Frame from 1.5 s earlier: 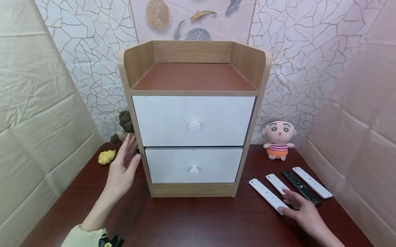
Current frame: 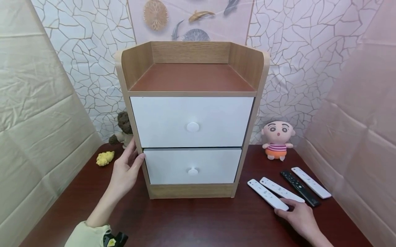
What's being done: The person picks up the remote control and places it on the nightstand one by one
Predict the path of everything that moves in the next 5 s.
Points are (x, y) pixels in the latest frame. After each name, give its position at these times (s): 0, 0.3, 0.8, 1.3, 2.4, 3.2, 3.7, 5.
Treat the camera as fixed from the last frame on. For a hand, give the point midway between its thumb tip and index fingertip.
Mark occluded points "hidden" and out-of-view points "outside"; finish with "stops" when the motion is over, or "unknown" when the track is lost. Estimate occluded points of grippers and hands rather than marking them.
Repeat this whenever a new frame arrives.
white remote control: (268, 195) (270, 196) (276, 188) (283, 173) (276, 139) (228, 84) (194, 60) (165, 69)
right hand: (279, 204) (282, 203) (290, 195) (297, 184) (296, 154) (246, 96) (210, 68) (170, 78)

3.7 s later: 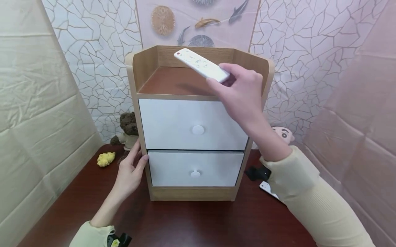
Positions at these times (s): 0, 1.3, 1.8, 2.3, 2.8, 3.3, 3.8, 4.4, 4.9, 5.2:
white remote control: (202, 65) (171, 72) (165, 74) stops
right hand: (217, 73) (177, 81) (171, 83) (178, 77) (256, 96) (307, 153) (308, 175) (302, 194) (301, 201) (299, 200)

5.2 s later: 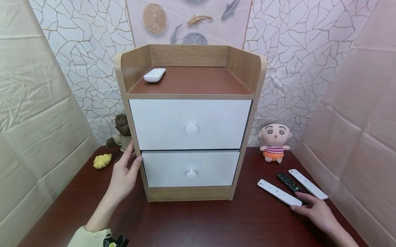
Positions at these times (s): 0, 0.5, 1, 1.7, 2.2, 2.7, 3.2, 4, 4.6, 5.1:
white remote control: (280, 193) (280, 194) (280, 194) (285, 192) (284, 179) (281, 171) (277, 166) (252, 140) (225, 112) (209, 84)
right hand: (296, 197) (293, 199) (294, 201) (299, 196) (298, 186) (300, 178) (298, 174) (276, 147) (253, 117) (231, 90)

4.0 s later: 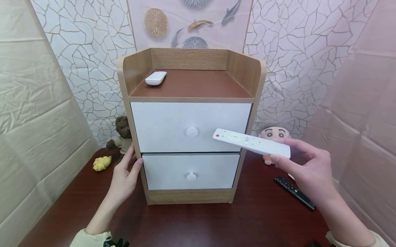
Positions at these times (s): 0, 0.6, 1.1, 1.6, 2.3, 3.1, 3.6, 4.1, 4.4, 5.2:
white remote control: (252, 143) (226, 114) (211, 87) (194, 73) (186, 75) (174, 77) (172, 79) stops
right hand: (276, 149) (253, 119) (231, 93) (207, 75) (198, 80) (184, 87) (178, 88) (181, 85) (224, 101) (314, 163)

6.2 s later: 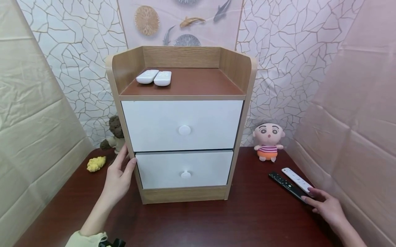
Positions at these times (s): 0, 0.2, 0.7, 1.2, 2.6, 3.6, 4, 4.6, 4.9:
black remote control: (290, 187) (290, 187) (289, 187) (287, 186) (284, 186) (282, 186) (280, 185) stops
right hand: (308, 191) (305, 193) (305, 194) (301, 195) (299, 196) (298, 196) (298, 195) stops

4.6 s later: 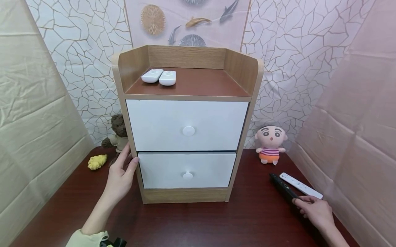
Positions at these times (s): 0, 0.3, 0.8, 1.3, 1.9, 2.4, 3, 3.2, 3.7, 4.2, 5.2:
black remote control: (285, 188) (285, 187) (287, 182) (294, 179) (307, 171) (317, 159) (315, 139) (314, 134) (303, 124) (286, 120) (268, 112)
right hand: (299, 198) (298, 197) (299, 194) (306, 191) (319, 186) (328, 175) (327, 157) (326, 154) (317, 145) (301, 140) (285, 134)

